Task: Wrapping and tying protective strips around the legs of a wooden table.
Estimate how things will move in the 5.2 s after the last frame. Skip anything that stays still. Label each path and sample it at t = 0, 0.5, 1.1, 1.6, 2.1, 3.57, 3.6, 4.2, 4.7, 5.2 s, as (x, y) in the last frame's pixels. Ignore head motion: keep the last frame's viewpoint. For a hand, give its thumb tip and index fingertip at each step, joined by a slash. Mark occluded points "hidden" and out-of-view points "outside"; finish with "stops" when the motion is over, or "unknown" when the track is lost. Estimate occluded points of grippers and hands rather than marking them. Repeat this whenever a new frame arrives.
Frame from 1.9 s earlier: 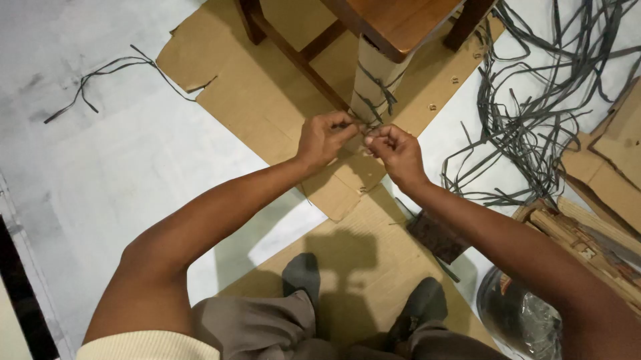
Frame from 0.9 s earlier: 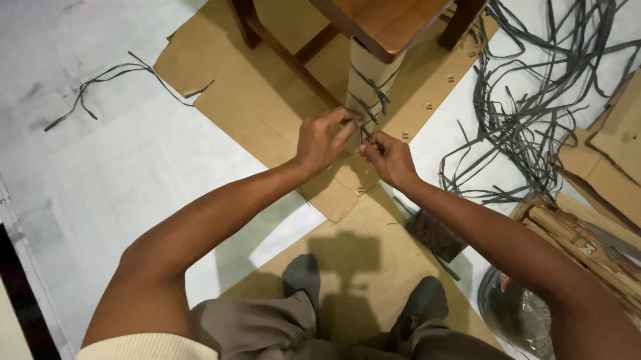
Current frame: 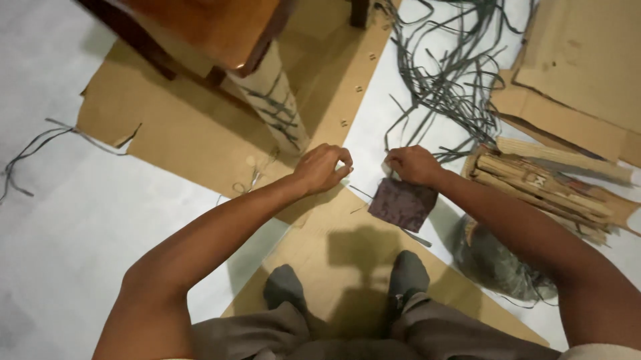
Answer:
short dark green tying strip: hidden hidden (439, 153) (378, 141) (340, 138) (320, 103) (319, 102) (317, 122) (301, 159) (299, 154)
left hand: (347, 169)/(347, 166) (357, 181)/(358, 177) (352, 181)/(354, 179) (354, 167)/(356, 142) (340, 145)/(339, 144) (269, 97)/(270, 101) (262, 94)/(268, 97) (284, 149)/(283, 150) (300, 157)/(296, 152) (304, 149)/(301, 147)
right hand: (391, 161)/(390, 163) (456, 148)/(454, 142) (445, 149)/(447, 149) (377, 142)/(377, 134) (333, 126)/(332, 124) (312, 94)/(320, 99) (312, 94)/(320, 100) (334, 127)/(334, 130) (311, 163)/(309, 161) (303, 166)/(299, 172)

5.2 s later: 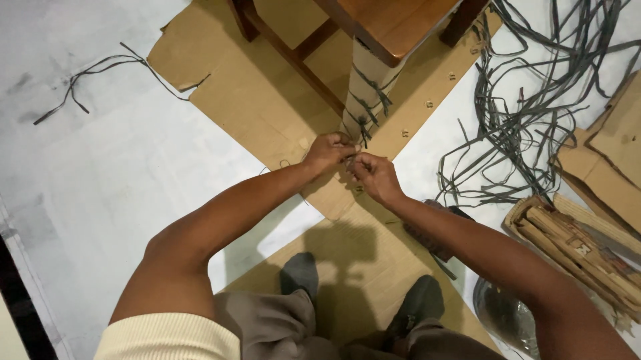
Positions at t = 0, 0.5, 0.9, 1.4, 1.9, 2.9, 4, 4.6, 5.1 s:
short dark green tying strip: (353, 153) (355, 151) (355, 153) (356, 152) (356, 144) (354, 146) (359, 133) (358, 139) (354, 140)
left hand: (358, 149)/(354, 146) (356, 151)/(349, 149) (357, 159)/(350, 151) (349, 159)/(351, 156) (350, 139)/(352, 140) (348, 151)/(350, 149) (335, 145)/(332, 134) (341, 145)/(344, 144) (345, 148)/(345, 146)
right hand: (354, 166)/(349, 171) (361, 162)/(361, 151) (363, 163)/(360, 157) (364, 156)/(360, 153) (365, 150)/(362, 152) (362, 153)/(363, 157) (382, 129)/(384, 130) (364, 151)/(364, 152) (358, 142)/(358, 144)

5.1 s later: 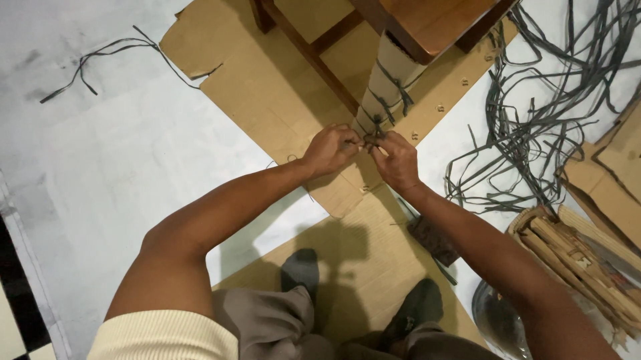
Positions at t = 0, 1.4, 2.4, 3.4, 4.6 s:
right hand: (372, 143)/(371, 146) (373, 144)/(372, 142) (369, 143)/(368, 141) (370, 145)/(373, 142) (373, 166)/(370, 165)

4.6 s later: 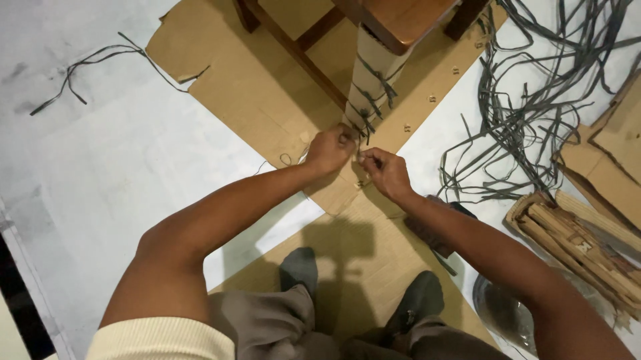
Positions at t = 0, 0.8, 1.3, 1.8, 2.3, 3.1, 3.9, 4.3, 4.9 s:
short dark green tying strip: (359, 143) (367, 131) stops
short dark green tying strip: hidden hidden (467, 189) (432, 174) (400, 163) (364, 154) (381, 132) (345, 127) (358, 146)
left hand: (354, 144)/(354, 138) (385, 178)/(390, 176) (395, 193)/(394, 192) (408, 176)/(436, 161) (373, 167)/(373, 170) (341, 153)/(335, 159) (337, 120)/(339, 117) (333, 131)/(334, 134) (345, 149)/(349, 139)
right hand: (363, 160)/(360, 160) (453, 186)/(449, 183) (471, 190)/(468, 174) (435, 184)/(428, 179) (424, 163)/(424, 161) (382, 158)/(385, 156) (392, 109)/(386, 109) (388, 124)/(384, 129) (371, 148)/(369, 147)

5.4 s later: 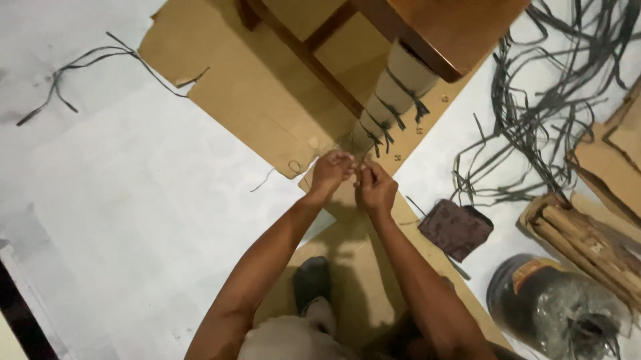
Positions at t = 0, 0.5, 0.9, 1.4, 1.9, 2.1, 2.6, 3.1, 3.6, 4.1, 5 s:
short dark green tying strip: (360, 158) (359, 163) (359, 158) (357, 155) (358, 150) (360, 147) stops
left hand: (351, 160)/(351, 158) (361, 161)/(359, 159) (358, 166)/(359, 161) (351, 163)/(353, 159) (347, 148)/(351, 149) (359, 150)/(357, 150) (354, 156)/(358, 149) (353, 154)/(350, 152) (352, 153)/(349, 153) (344, 145)/(343, 147) (357, 149)/(355, 149)
right hand: (365, 169)/(363, 163) (354, 179)/(352, 178) (360, 153)/(364, 149) (364, 157)/(362, 154) (361, 156)/(363, 157) (366, 155)/(368, 159) (368, 154)/(368, 155) (369, 158)/(369, 155) (386, 148)/(386, 148) (389, 148)/(386, 150) (366, 151)/(367, 151)

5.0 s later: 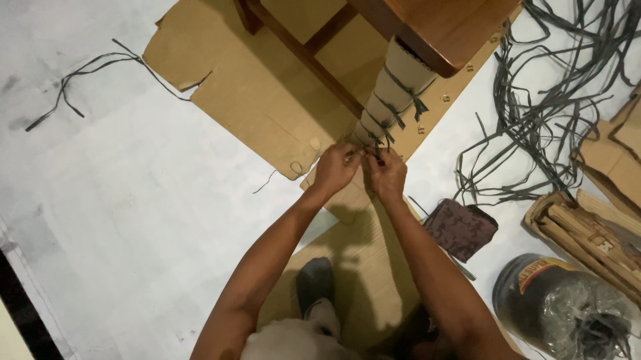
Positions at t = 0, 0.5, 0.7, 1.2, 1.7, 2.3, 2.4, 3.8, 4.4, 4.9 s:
short dark green tying strip: (365, 151) (365, 152) (365, 151) (363, 151) (363, 151) (365, 149) (364, 149) (372, 149) (377, 154) (377, 154)
left hand: (359, 155)/(357, 155) (359, 152)/(357, 151) (360, 151)/(359, 149) (356, 153)/(358, 154) (357, 156)/(354, 156) (358, 155)/(357, 154) (358, 154)/(357, 151) (356, 149)/(355, 142) (321, 112)/(325, 105) outside
right hand: (368, 156)/(369, 156) (369, 159)/(369, 158) (369, 156)/(370, 156) (369, 158)/(369, 156) (367, 157)/(369, 160) (369, 158)/(368, 155) (369, 157)/(367, 154) (386, 161)/(385, 160) (449, 115)/(452, 107) outside

